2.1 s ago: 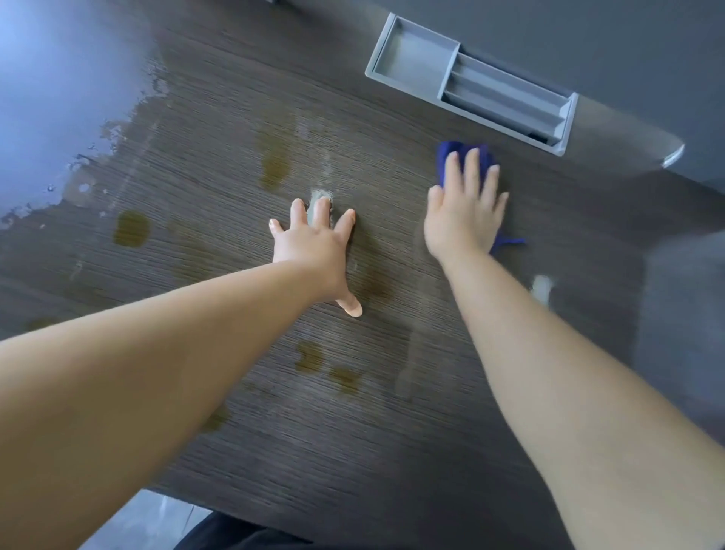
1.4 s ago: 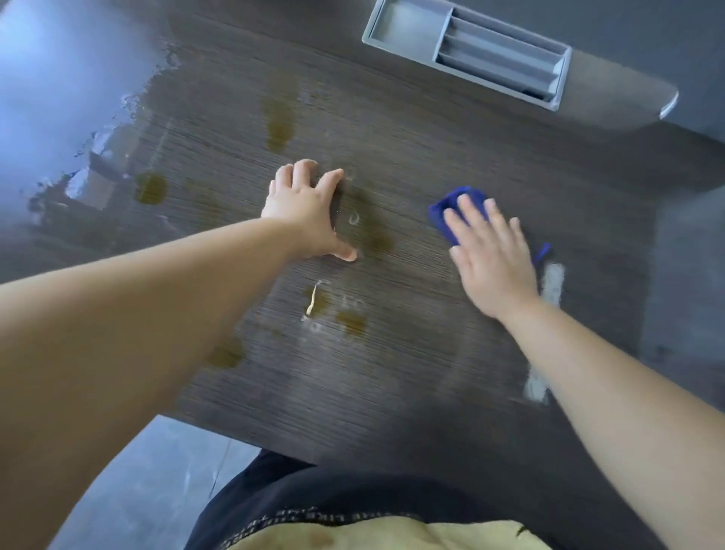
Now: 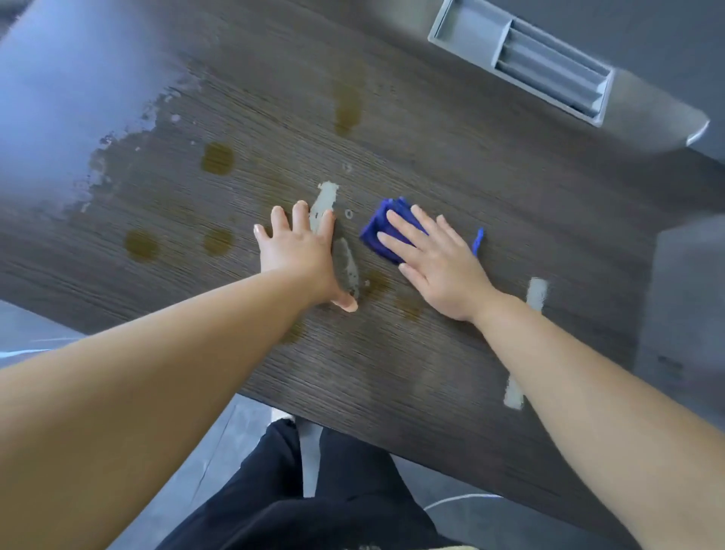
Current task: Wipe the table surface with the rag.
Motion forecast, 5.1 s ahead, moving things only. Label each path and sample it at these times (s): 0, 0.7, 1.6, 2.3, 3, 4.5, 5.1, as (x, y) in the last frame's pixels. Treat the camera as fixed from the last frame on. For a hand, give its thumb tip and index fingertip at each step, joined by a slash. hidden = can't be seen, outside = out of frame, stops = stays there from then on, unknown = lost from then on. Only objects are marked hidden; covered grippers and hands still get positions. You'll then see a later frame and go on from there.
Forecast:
blue rag: (408, 240) (480, 285) (433, 306) (402, 299) (372, 367) (319, 306) (323, 234)
left hand: (356, 305)/(326, 204) (336, 294)/(326, 211) (253, 355)/(229, 253) (248, 367)/(229, 258) (245, 367)/(227, 259) (160, 330)/(151, 209) (158, 331)/(154, 211)
right hand: (398, 262)/(380, 233) (458, 284)/(477, 254) (408, 318)/(410, 283) (368, 300)/(393, 269) (357, 390)/(348, 349) (294, 325)/(297, 288) (291, 240)/(310, 205)

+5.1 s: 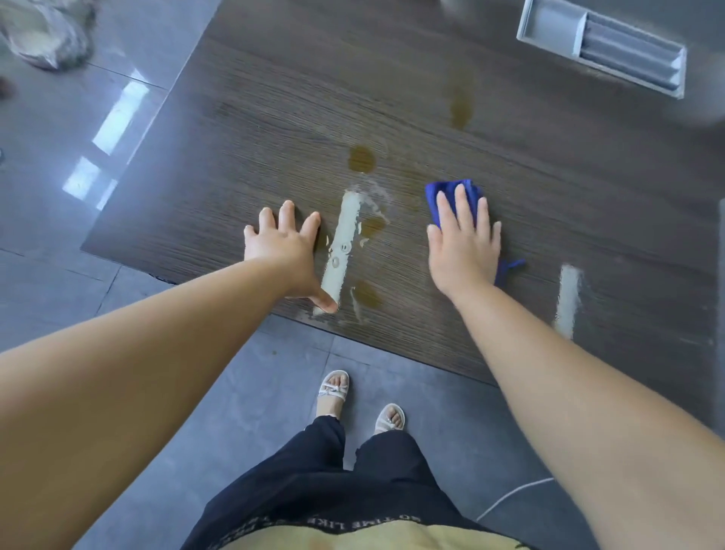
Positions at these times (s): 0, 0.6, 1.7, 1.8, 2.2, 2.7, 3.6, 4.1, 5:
blue rag: (460, 215) (424, 209) (369, 195) (385, 214) (357, 194) (360, 249) (378, 256) (421, 260) (494, 143)
left hand: (336, 310)/(315, 209) (337, 310)/(315, 208) (336, 307)/(315, 207) (336, 307)/(315, 210) (336, 306)/(313, 207) (303, 267)/(282, 203) (308, 273)/(302, 233) (344, 246)/(347, 220) (389, 190)/(374, 122)
right hand: (433, 223)/(443, 192) (393, 221)/(402, 191) (351, 217)/(344, 186) (375, 236)/(360, 212) (342, 218)/(332, 189) (347, 273)/(335, 245) (353, 273)/(352, 241) (392, 273)/(397, 241) (463, 142)/(483, 118)

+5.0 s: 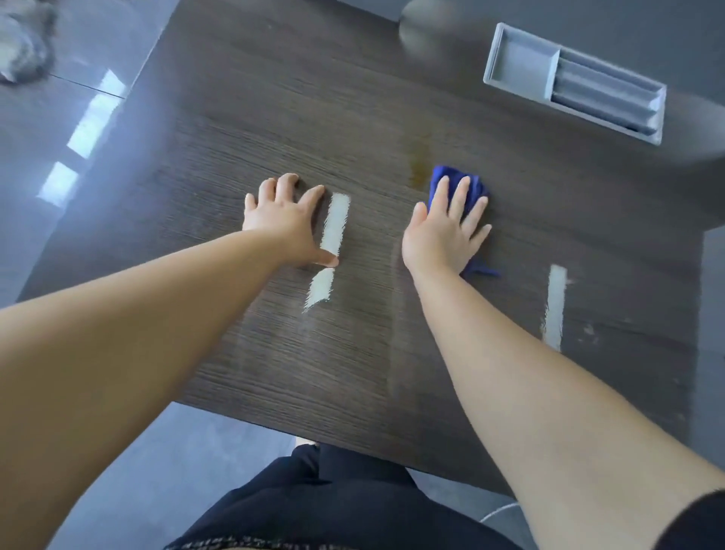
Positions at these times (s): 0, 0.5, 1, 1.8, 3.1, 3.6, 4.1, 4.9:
blue rag: (455, 204) (436, 144) (398, 134) (353, 147) (256, 316) (312, 350) (381, 383) (524, 407)
left hand: (340, 261)/(324, 184) (339, 262)/(320, 182) (341, 260)/(321, 180) (294, 279)/(230, 199) (195, 371)/(181, 316) (255, 371)/(248, 317) (293, 394)/(298, 340) (350, 407)/(365, 346)
right hand: (422, 204)/(444, 176) (407, 150)/(422, 119) (366, 147)/(380, 115) (339, 168)/(327, 141) (238, 348)/(226, 312) (289, 374)/(284, 333) (355, 405)/(359, 363) (493, 406)/(516, 373)

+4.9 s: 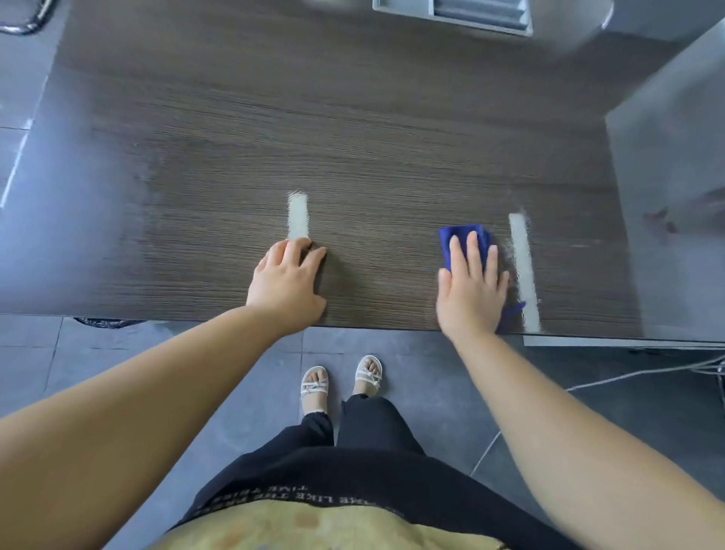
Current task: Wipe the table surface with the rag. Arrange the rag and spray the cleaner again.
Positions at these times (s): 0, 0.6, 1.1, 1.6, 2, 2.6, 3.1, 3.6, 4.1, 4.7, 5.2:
blue rag: (469, 262) (471, 267) (558, 279) (604, 280) (657, 278) (610, 242) (631, 244) (660, 175) (681, 302) (674, 286) outside
left hand: (320, 291)/(321, 240) (359, 295)/(360, 250) (432, 296)/(434, 257) (489, 289)/(484, 250) (490, 280)/(482, 250) (499, 260)/(483, 238) (548, 246)/(540, 220) (568, 246)/(562, 221) (601, 283)/(598, 259) (647, 248)/(641, 244) (698, 194)/(705, 186)
right hand: (444, 269)/(457, 238) (439, 266)/(460, 240) (519, 277)/(543, 256) (553, 275)/(573, 252) (616, 272)/(635, 253) (560, 243)/(576, 217) (580, 245)/(599, 218) (628, 181)/(638, 159) (643, 318)/(639, 293) (655, 290)/(648, 253) (709, 213)/(721, 202)

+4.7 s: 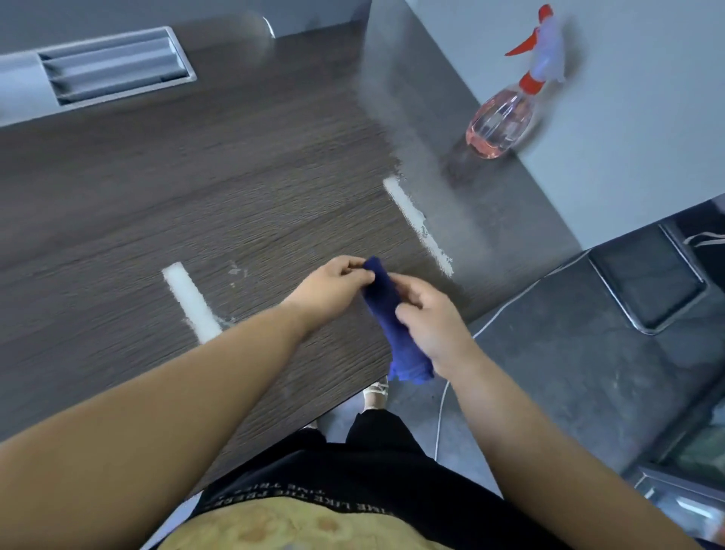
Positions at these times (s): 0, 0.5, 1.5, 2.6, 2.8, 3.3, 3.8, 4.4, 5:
blue rag: (395, 321) (406, 226) (470, 208) (420, 205) (415, 199) (422, 198) (422, 198) (411, 194) (411, 194)
pink spray bottle with red trigger: (518, 102) (518, 102) (518, 102) (518, 102) (518, 102) (509, 108) (507, 131) (480, 237) (483, 239)
left hand: (374, 277)/(375, 267) (379, 212)/(377, 205) (425, 190)/(430, 179) (400, 247)/(390, 230) (409, 235)/(391, 230) (403, 208)/(373, 175) (402, 215)/(387, 175) (392, 232)/(338, 190) (395, 243)/(337, 197)
right hand: (401, 313)/(378, 280) (406, 219)/(406, 207) (472, 159)/(466, 156) (453, 211)/(441, 202) (452, 205)/(433, 201) (507, 99)/(517, 86) (513, 104)/(529, 53) (437, 197)/(414, 182) (444, 202)/(435, 212)

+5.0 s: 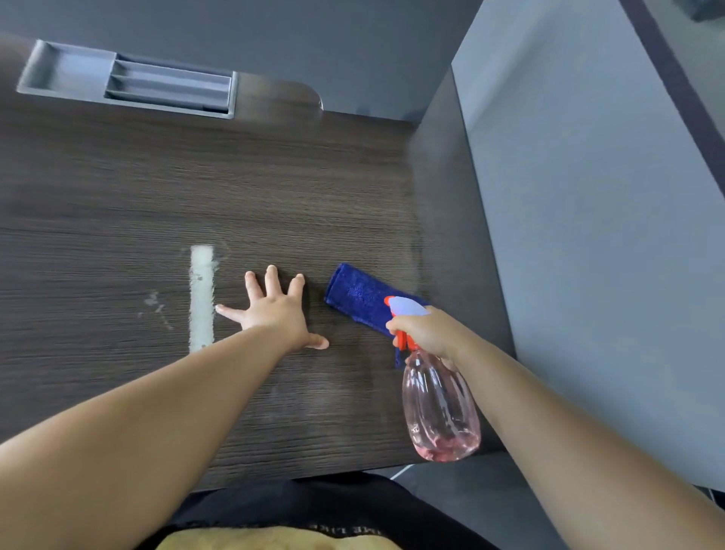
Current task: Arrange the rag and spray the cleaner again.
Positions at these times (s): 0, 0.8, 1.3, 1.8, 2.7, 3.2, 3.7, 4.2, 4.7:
pink spray bottle with red trigger: (428, 380) (434, 381) (439, 379) (419, 372) (417, 374) (459, 377) (459, 406) (429, 396) (502, 299)
left hand: (329, 343)/(299, 271) (331, 346)/(300, 275) (331, 345)/(299, 273) (332, 345)/(300, 273) (330, 346)/(299, 274) (331, 346)/(301, 274) (331, 346)/(300, 275) (331, 346)/(300, 274) (343, 339)/(318, 251)
right hand: (389, 327)/(387, 330) (389, 326)/(389, 322) (388, 324)/(389, 323) (369, 316)/(378, 331) (363, 319)/(377, 331) (407, 324)/(401, 323) (408, 349)/(415, 342) (385, 331)/(390, 337) (503, 260)/(519, 241)

